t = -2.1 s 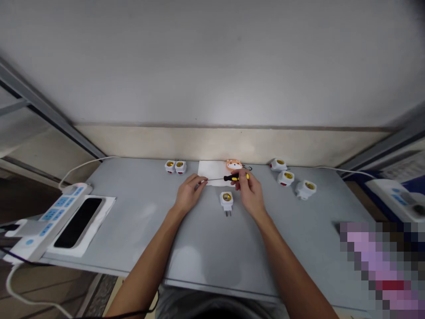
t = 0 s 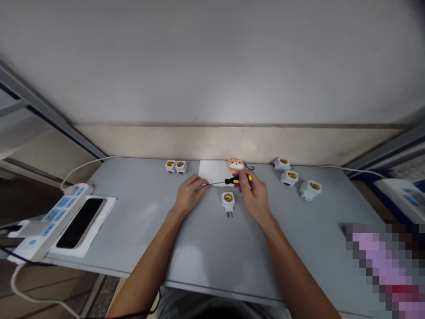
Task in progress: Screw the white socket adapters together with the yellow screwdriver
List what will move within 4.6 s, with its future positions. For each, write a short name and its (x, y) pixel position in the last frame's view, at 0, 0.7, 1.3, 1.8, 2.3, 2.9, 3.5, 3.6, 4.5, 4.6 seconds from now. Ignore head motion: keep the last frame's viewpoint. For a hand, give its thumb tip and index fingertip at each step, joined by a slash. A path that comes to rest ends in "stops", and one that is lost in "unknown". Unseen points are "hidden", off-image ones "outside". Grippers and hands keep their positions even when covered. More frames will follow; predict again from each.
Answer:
yellow and black screwdriver: (232, 181) (233, 180) (237, 187) (260, 186) (248, 187) (247, 188) (245, 188) (244, 189) (235, 185) (241, 185)
left hand: (209, 184)/(209, 185) (210, 185)/(210, 186) (221, 191)/(219, 183) (229, 204)/(234, 193) stops
right hand: (240, 173)/(233, 176) (243, 171)/(236, 176) (237, 184)/(233, 185) (269, 172)/(259, 183) (251, 176)/(245, 185) (249, 177)/(244, 186) (244, 179)/(241, 187) (240, 180)/(243, 190) (239, 176)/(233, 180) (237, 177)/(244, 181)

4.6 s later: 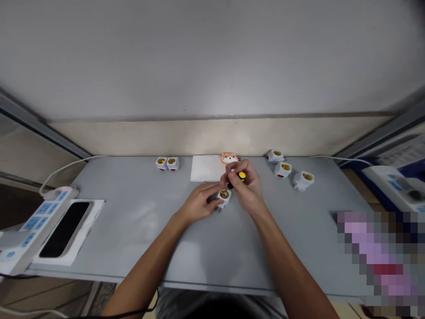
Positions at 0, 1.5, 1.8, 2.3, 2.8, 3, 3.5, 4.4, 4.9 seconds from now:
yellow and black screwdriver: (234, 181) (245, 177) (241, 178) (237, 179) (231, 182) (244, 179) (235, 182) (266, 173) (312, 180)
white socket adapter: (223, 198) (224, 197) (224, 198) (224, 198) (223, 198) (223, 198) (223, 198) (177, 173) (180, 177)
left hand: (224, 200)/(229, 188) (225, 200)/(231, 189) (224, 200)/(230, 189) (224, 199)/(230, 189) (224, 200)/(229, 188) (223, 199)/(231, 189) (223, 199)/(229, 189) (181, 173)/(174, 166) (184, 180)/(183, 171)
right hand: (229, 173)/(237, 176) (239, 169)/(244, 174) (244, 167)/(234, 173) (242, 167)/(236, 172) (230, 181)/(235, 179) (236, 171)/(241, 175) (241, 168)/(235, 176) (295, 151)/(277, 156) (319, 150)/(315, 163)

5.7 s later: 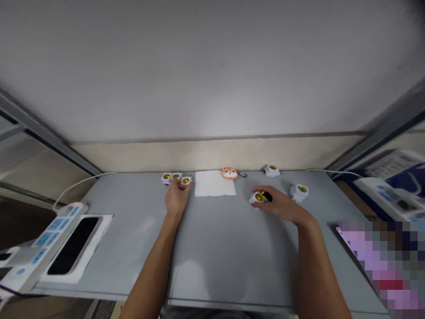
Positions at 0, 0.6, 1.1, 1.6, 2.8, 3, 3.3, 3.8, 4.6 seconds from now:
yellow and black screwdriver: (266, 197) (259, 197) (251, 200) (235, 208) (239, 205) (235, 202) (238, 205) stops
white socket adapter: (258, 199) (231, 222) (229, 221) stops
left hand: (191, 183)/(182, 183) (237, 233)/(235, 216) (235, 230)/(225, 221) (234, 227)/(229, 219) (234, 227)/(230, 217) (234, 227)/(231, 214) (234, 228)/(228, 217) stops
right hand: (255, 202)/(253, 192) (270, 170)/(263, 191) (259, 184)/(254, 199) (236, 196)/(238, 200) (242, 194)/(237, 200) (242, 192)/(232, 199) (242, 195)/(242, 197) (241, 197)/(237, 200) (242, 195)/(236, 206)

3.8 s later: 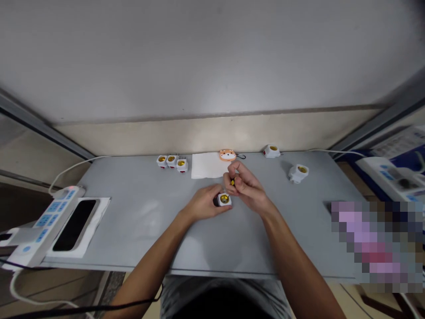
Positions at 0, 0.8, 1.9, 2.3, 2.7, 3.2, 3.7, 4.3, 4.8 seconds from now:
yellow and black screwdriver: (232, 183) (235, 184) (229, 180) (237, 176) stops
right hand: (236, 176)/(233, 180) (237, 175)/(231, 186) (230, 172)/(228, 174) (230, 172)/(236, 172) (240, 167)/(227, 167) (237, 167)/(226, 169) (238, 165)/(232, 165) (238, 169)/(235, 172) (234, 173)/(232, 177)

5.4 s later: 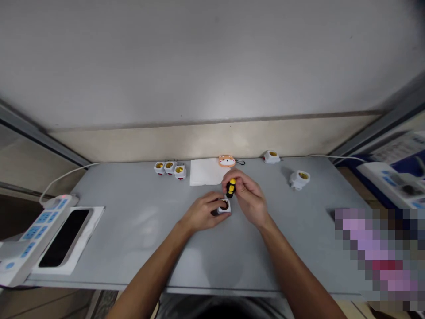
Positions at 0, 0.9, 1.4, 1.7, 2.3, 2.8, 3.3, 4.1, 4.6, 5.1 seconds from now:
left hand: (230, 213)/(227, 212) (229, 213)/(227, 211) (230, 212)/(227, 211) (230, 213)/(227, 210) (229, 212)/(227, 210) (229, 212)/(228, 210) (229, 212)/(227, 210) (229, 211)/(226, 207) (229, 211)/(228, 200) (228, 211)/(228, 199)
right hand: (237, 178)/(225, 186) (232, 180)/(234, 176) (229, 181)/(232, 178) (236, 175)/(223, 174) (232, 176)/(228, 174) (233, 176)/(223, 171) (236, 176)/(229, 177) (236, 176)/(227, 178) (236, 176)/(226, 179) (240, 174)/(229, 178)

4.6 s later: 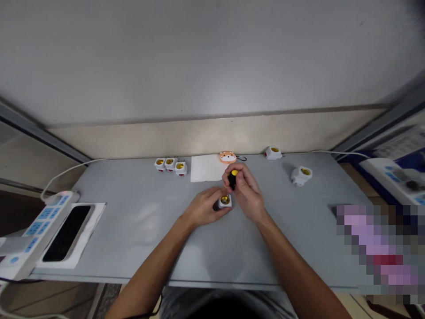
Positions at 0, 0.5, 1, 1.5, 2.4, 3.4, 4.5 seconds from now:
yellow and black screwdriver: (232, 181) (234, 179) (252, 171) (257, 169) (235, 180) (229, 186) (231, 183)
left hand: (230, 207)/(230, 196) (229, 207)/(229, 195) (226, 200)/(229, 199) (197, 172)/(201, 170) (226, 204)/(229, 194) (228, 205)/(226, 198) (228, 208)/(229, 194)
right hand: (238, 171)/(227, 174) (242, 169)/(231, 173) (269, 156)/(258, 161) (271, 154)/(266, 156) (242, 170)/(233, 176) (234, 175)/(226, 182) (240, 169)/(227, 180)

